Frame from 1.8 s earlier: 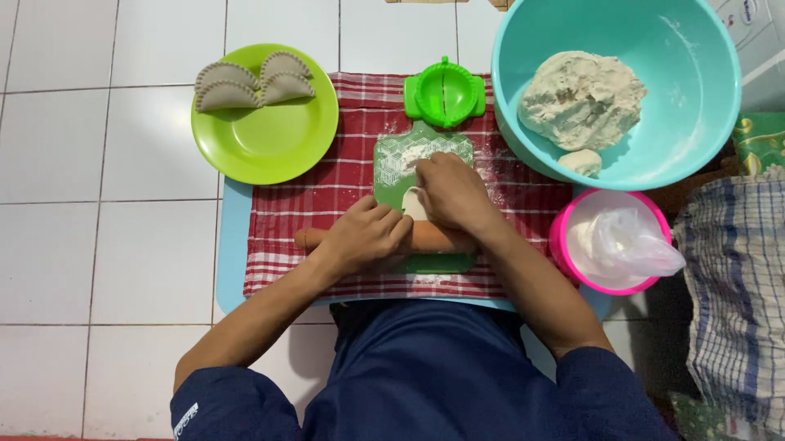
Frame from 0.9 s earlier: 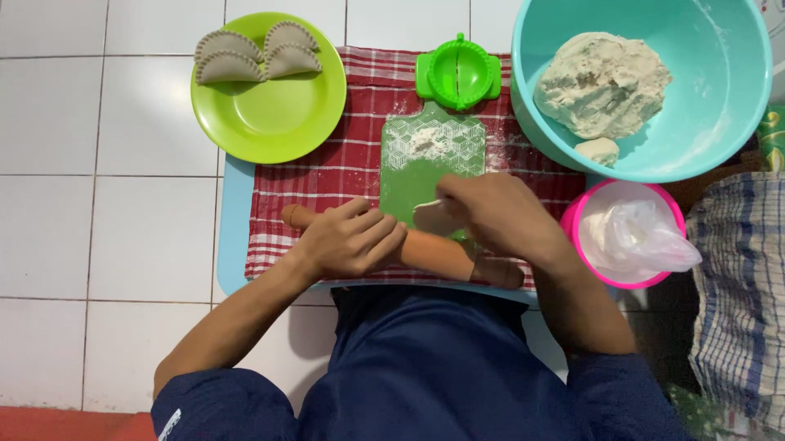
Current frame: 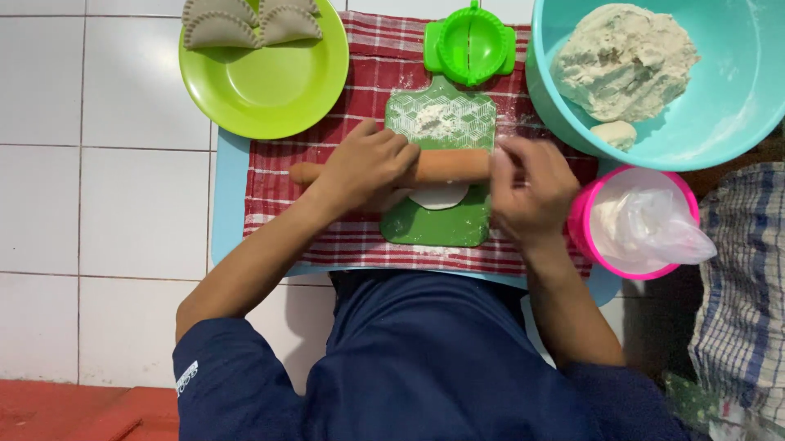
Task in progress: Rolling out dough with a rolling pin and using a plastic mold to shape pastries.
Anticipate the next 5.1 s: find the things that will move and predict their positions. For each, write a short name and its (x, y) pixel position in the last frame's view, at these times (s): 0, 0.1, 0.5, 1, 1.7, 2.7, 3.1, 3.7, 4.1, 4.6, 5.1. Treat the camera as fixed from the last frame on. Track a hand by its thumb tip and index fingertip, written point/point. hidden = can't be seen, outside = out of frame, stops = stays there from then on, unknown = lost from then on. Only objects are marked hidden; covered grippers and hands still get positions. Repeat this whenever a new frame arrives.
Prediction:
wooden rolling pin: (413, 168) (419, 167) (418, 201) (418, 185) (418, 188) (412, 165) (419, 204) (418, 216) (410, 239) (403, 234) (395, 221)
left hand: (405, 187)/(412, 152) (413, 189)/(420, 152) (444, 243)/(410, 168) (446, 238)/(414, 145) (443, 244)/(411, 154) (439, 181)/(401, 104) (446, 272)/(410, 184) (415, 204)/(406, 210) (408, 226)/(400, 225) (398, 219)/(390, 217) (387, 229)/(386, 200)
right hand: (493, 148)/(498, 144) (469, 139)/(486, 117) (454, 215)/(492, 167) (452, 188)/(482, 147) (448, 195)/(479, 149) (442, 128)/(475, 82) (442, 212)/(488, 161) (431, 177)/(425, 153) (436, 178)/(431, 156) (436, 163)/(436, 156) (435, 161)/(434, 158)

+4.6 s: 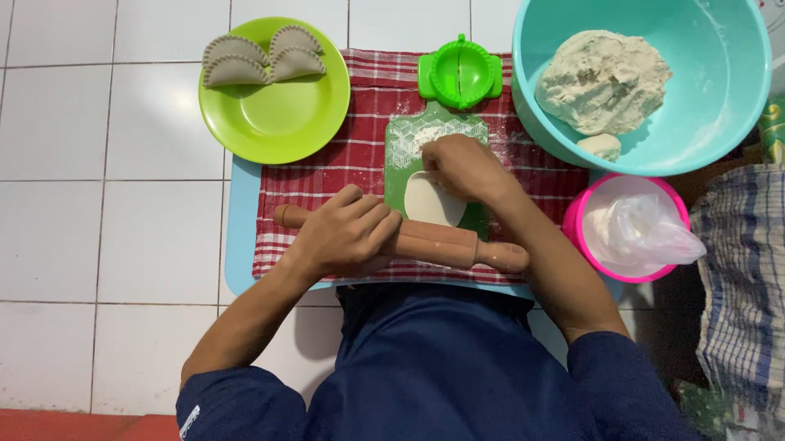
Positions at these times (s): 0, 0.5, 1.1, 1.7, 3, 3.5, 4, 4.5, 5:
wooden rolling pin: (401, 238) (393, 226) (390, 218) (383, 192) (417, 173) (414, 180) (413, 200) (414, 185) (409, 166)
flat round piece of dough: (433, 202) (434, 199) hidden hidden (431, 180) stops
left hand: (395, 223)/(388, 223) (386, 235)/(384, 206) (384, 227)/(377, 196) (370, 201)/(351, 165) (434, 166)/(405, 148) (435, 180)/(408, 126) (435, 243)/(406, 166) (431, 219)/(397, 144) (425, 149)/(406, 99)
right hand: (432, 177)/(432, 171) (431, 175)/(430, 173) (438, 202)/(448, 204) (457, 207)/(466, 212) (464, 160)/(480, 135) (459, 161)/(484, 127) (459, 216)/(478, 180) (441, 188)/(470, 145) (441, 118)/(474, 76)

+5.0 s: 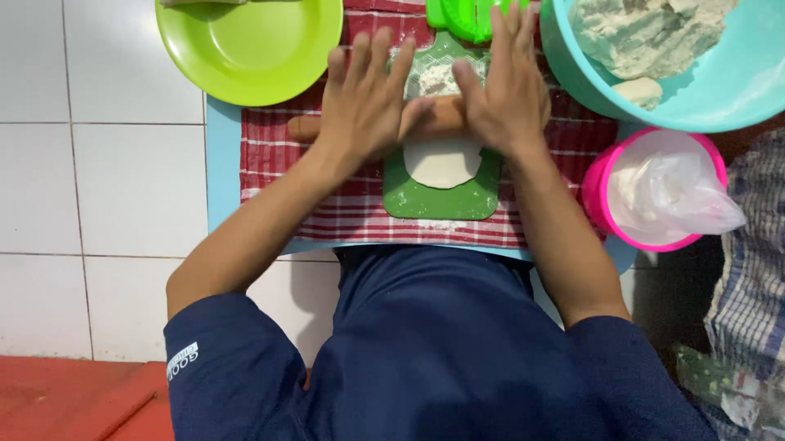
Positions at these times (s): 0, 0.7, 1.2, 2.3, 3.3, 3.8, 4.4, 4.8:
wooden rolling pin: (413, 119) (422, 197) (422, 192) (404, 214) (391, 171) (413, 114) (425, 125) (434, 182)
flat round piece of dough: (443, 147) (443, 147) (436, 145) (435, 172) (439, 161) (440, 156) (446, 150) (446, 150)
left hand: (433, 98)/(412, 33) (443, 272)/(405, 197) (407, 184)/(406, 184) (401, 204)/(396, 205) (370, 199)/(337, 146) (380, 143)/(363, 113) (448, 141)/(407, 120) (450, 231)/(406, 155)
right hand: (455, 59)/(498, 3) (469, 214)/(498, 175) (430, 135)/(445, 109) (449, 141)/(443, 143) (473, 168)/(476, 163) (483, 143)/(484, 129) (467, 83)/(493, 55) (466, 200)/(505, 151)

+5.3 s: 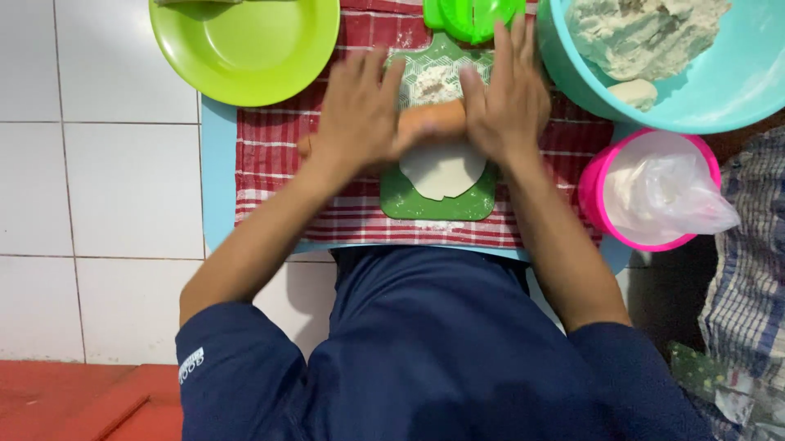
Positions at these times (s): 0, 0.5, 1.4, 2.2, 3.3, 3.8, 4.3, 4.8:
wooden rolling pin: (420, 125) (431, 180) (429, 192) (435, 202) (421, 213) (395, 234) (354, 78) (344, 80)
flat round piece of dough: (443, 157) (443, 157) (443, 157) (436, 150) (438, 170) (443, 191) (483, 171) (464, 143)
left hand: (430, 119)/(397, 60) (450, 231)/(420, 150) (440, 259)/(415, 178) (428, 187)/(432, 180) (412, 196)/(416, 189) (364, 264)/(364, 209) (371, 101)/(332, 88) (452, 122)/(440, 131)
right hand: (466, 64)/(501, 17) (480, 175)/(510, 128) (484, 182)/(496, 169) (436, 118)/(443, 108) (439, 143)/(438, 137) (452, 194)/(460, 183) (497, 168)/(487, 163) (499, 111)/(491, 124)

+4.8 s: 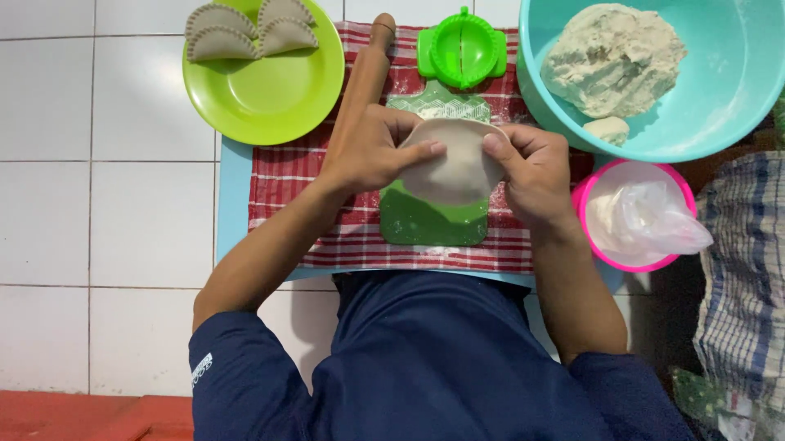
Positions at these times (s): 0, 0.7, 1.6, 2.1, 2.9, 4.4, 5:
flat round piece of dough: (453, 160) (483, 182) (536, 126) (448, 114) (447, 134) (430, 85) (433, 135)
green plastic pastry mold: (461, 51) (466, 48) (426, 75) (446, 109) (446, 135) (440, 104) (441, 147)
left hand: (446, 147)/(436, 155) (461, 14)/outside (391, 70)/(390, 40) (391, 93)/(411, 70) (409, 114)/(427, 92) (448, 138)/(439, 124) (377, 98)/(434, 116)
right hand: (489, 137)/(483, 149) (548, 156)/(480, 136) (564, 146)/(562, 93) (471, 99)/(500, 27) (462, 75)/(465, 72) (417, 178)/(450, 115) (427, 174)/(460, 132)

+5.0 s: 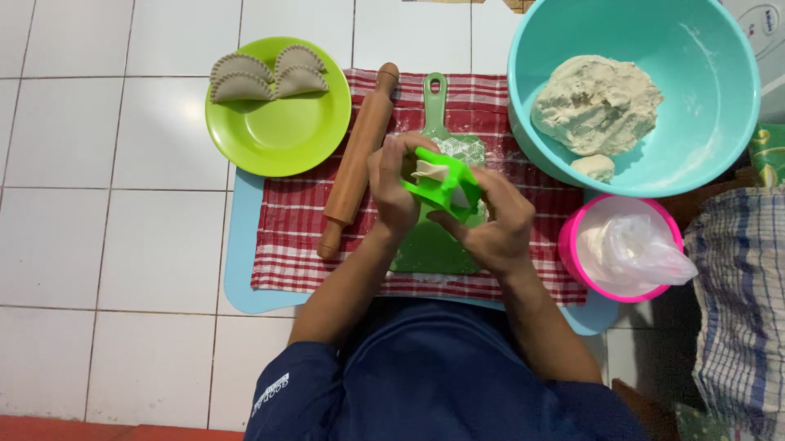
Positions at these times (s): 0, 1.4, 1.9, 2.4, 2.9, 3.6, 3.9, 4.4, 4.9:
flat round piece of dough: (435, 173) (467, 182) (467, 192) (471, 187) (480, 186) (471, 183) (474, 170) (480, 171) (471, 148)
green plastic pastry mold: (443, 184) (466, 187) (467, 195) (469, 189) (478, 189) (469, 186) (472, 181) (478, 177) (474, 158)
left hand: (386, 140)/(436, 156) (454, 149)/(453, 175) (460, 160)/(451, 179) (466, 158)/(462, 169) (408, 244)/(397, 240) (354, 285)/(352, 291) (426, 253)/(409, 220) (471, 195)/(460, 164) (468, 180)/(455, 148)
right hand: (430, 208)/(460, 170) (458, 194)/(477, 198) (459, 205)/(472, 193) (453, 201)/(482, 185) (468, 193)/(500, 187) (461, 199)/(494, 181) (473, 190)/(497, 168) (477, 197)/(500, 170) (477, 182)/(492, 163)

